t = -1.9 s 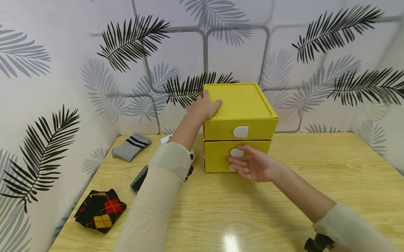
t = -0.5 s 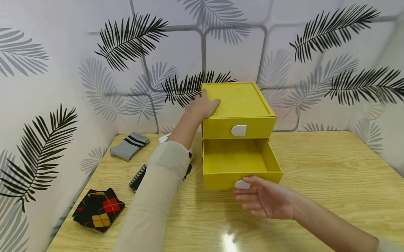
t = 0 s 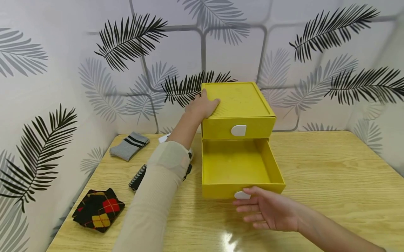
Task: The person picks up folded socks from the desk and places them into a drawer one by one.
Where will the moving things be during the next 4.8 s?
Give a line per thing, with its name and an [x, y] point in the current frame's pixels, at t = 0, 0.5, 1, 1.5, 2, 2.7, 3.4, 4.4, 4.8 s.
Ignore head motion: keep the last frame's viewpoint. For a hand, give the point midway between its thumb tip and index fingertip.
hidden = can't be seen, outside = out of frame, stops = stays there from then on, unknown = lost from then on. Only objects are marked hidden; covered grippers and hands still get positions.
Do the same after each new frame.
black socks with white stripes: [139, 178] [139, 178] [139, 178] [139, 178] [139, 178] [149, 181] [157, 184] [157, 178] [158, 179]
right hand: [238, 192] [237, 194] [246, 173] [260, 98] [250, 95] unknown

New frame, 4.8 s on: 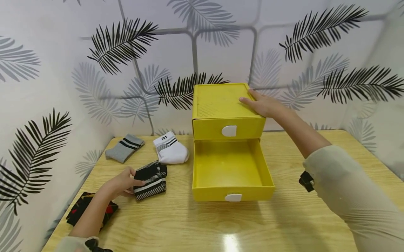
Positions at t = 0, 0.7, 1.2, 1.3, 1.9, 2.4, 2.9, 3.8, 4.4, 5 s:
black socks with white stripes: [150, 180] [152, 180] [151, 178] [151, 178] [155, 179] [154, 177] [156, 173] [176, 166] [221, 161] [240, 162]
left hand: [147, 176] [157, 178] [155, 173] [154, 171] [154, 170] [153, 167] [154, 164] [171, 157] [212, 150] [231, 151]

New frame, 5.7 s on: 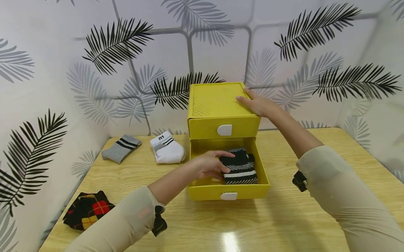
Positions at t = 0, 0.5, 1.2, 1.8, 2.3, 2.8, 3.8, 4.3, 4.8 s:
white socks with black stripes: [167, 148] [167, 148] [167, 148] [168, 151] [168, 160] [167, 160] [167, 163] [166, 162] [163, 157]
left hand: [231, 161] [223, 155] [172, 144] [179, 154] [176, 157] [175, 157] [169, 157] [166, 156] [162, 152]

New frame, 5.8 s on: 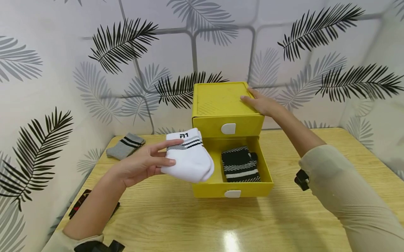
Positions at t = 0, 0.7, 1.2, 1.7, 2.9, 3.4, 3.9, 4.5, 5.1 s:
yellow drawer with white handle: [232, 185] [232, 185] [232, 185] [232, 185] [231, 184] [231, 174] [230, 162] [227, 152] [227, 145]
white socks with black stripes: [189, 156] [220, 162] [219, 162] [215, 160] [215, 160] [215, 160] [215, 160] [215, 160] hidden
left hand: [182, 150] [212, 153] [215, 155] [203, 151] [239, 188] [239, 177] [237, 166] [235, 155] [234, 146]

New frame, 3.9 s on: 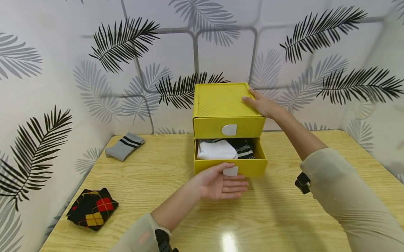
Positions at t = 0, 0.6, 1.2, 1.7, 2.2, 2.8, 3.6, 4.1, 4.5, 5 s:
yellow drawer with white handle: [230, 163] [228, 153] [228, 146] stops
yellow drawer with white handle: hidden hidden [237, 164] [237, 164] [225, 162] [226, 165] [228, 178] [228, 186] [229, 195] [232, 202]
left hand: [238, 168] [236, 156] [235, 147] [235, 151] [230, 161] [230, 166] [233, 180] [234, 188] [236, 197] [237, 204]

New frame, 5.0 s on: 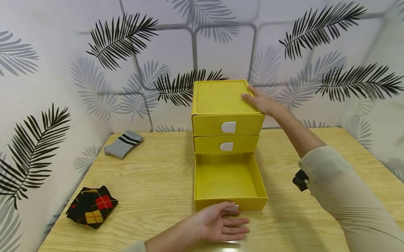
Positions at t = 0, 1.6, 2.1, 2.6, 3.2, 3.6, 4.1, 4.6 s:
black, red and yellow argyle socks: [92, 206] [92, 206] [103, 198] [113, 191] [140, 174] [142, 173] [141, 175] [141, 178]
left hand: [236, 201] [96, 185] unknown

